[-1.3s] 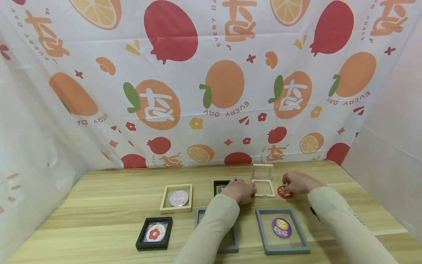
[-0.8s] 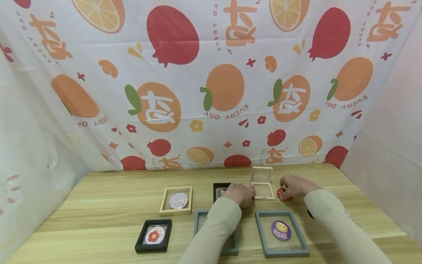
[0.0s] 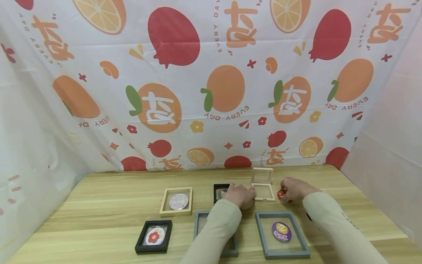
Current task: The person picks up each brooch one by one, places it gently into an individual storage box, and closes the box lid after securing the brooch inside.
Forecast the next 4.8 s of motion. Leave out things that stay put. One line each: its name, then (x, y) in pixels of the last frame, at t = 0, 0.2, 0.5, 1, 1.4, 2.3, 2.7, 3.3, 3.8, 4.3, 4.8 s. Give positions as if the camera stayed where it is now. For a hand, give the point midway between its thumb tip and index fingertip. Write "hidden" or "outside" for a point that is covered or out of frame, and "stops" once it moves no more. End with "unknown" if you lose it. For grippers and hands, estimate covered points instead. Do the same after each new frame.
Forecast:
red round brooch: (282, 195) (282, 195) (282, 195) (282, 194) (280, 191) (274, 188) (271, 188) (268, 188) (265, 191) (264, 192) (261, 191)
right hand: (273, 199) (273, 199) (273, 199) (274, 198) (271, 195) (263, 194) (260, 194) (257, 194) (255, 196) (253, 196) (252, 195)

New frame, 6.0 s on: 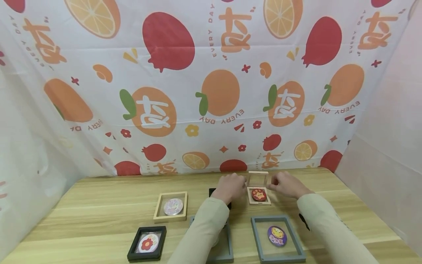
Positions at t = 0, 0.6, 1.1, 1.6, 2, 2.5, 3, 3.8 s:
left hand: (232, 189) (234, 181) (238, 182) (239, 178) (242, 186) (241, 195) (239, 200) unknown
right hand: (259, 190) (255, 179) (253, 177) (251, 174) (250, 180) (250, 196) (250, 196) unknown

